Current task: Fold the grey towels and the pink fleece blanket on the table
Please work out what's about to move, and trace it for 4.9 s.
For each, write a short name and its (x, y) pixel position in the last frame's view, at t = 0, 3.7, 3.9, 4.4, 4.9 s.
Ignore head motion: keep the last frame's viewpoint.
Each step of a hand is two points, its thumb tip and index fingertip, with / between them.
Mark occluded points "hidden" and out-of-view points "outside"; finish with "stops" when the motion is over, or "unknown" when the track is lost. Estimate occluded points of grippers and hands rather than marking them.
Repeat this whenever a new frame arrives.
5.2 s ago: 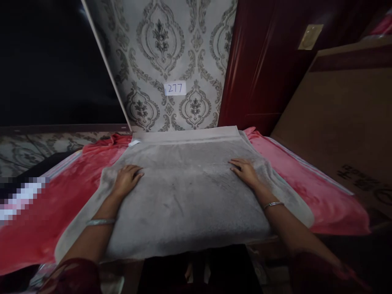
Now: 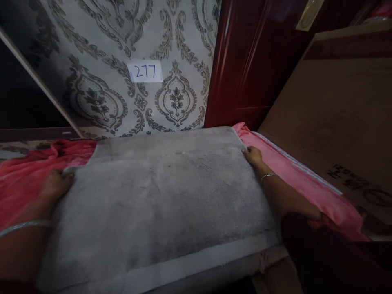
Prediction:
grey towel: (167, 200) (159, 193) (153, 194) (163, 191) (171, 197)
right hand: (241, 150)/(242, 150) (300, 205)/(307, 211) (302, 205)/(308, 213) (301, 207)/(308, 216) (311, 215)/(312, 217)

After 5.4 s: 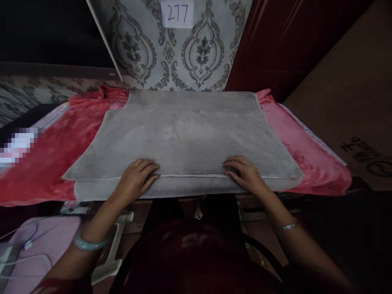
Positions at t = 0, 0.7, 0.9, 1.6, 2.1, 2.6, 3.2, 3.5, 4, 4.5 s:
grey towel: (185, 142) (189, 141) (190, 142) (188, 141) (189, 137) (185, 142) (179, 139) (179, 136) (179, 137) (175, 140)
left hand: (158, 175)/(160, 168) (151, 175)/(156, 173) (149, 176)/(153, 173) (113, 181)/(119, 180) (75, 171)/(78, 172) (90, 153)/(89, 154) (232, 151)/(237, 139) (238, 160)/(245, 148) (238, 153)/(244, 144) (233, 151)/(239, 139)
right hand: (225, 170)/(222, 167) (230, 174)/(225, 175) (230, 176)/(225, 176) (184, 177)/(180, 177) (188, 176)/(184, 173) (198, 166)/(191, 162) (290, 153)/(284, 148) (291, 156)/(288, 153) (280, 137)/(275, 132) (258, 112)/(259, 115)

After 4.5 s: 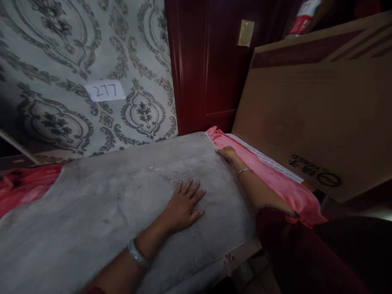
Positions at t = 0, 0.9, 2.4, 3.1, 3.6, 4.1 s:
grey towel: (135, 212) (124, 221) (148, 220) (160, 212) (148, 217) (141, 221)
left hand: (203, 214)/(205, 193) (191, 194)/(184, 177) (78, 215)/(75, 202) (38, 223)/(41, 213) unknown
right hand: (216, 152)/(218, 154) (216, 147)/(217, 146) (192, 187)/(192, 174) (168, 191)/(167, 179) (193, 169)/(194, 162) (167, 178)/(165, 168)

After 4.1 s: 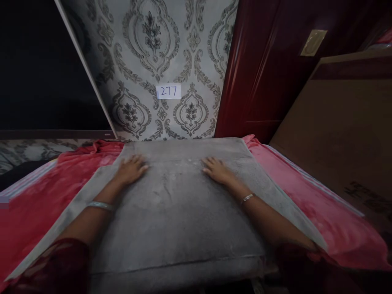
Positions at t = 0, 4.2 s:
grey towel: (178, 200) (189, 199)
left hand: (145, 167)/(144, 159) (62, 240)/(56, 239)

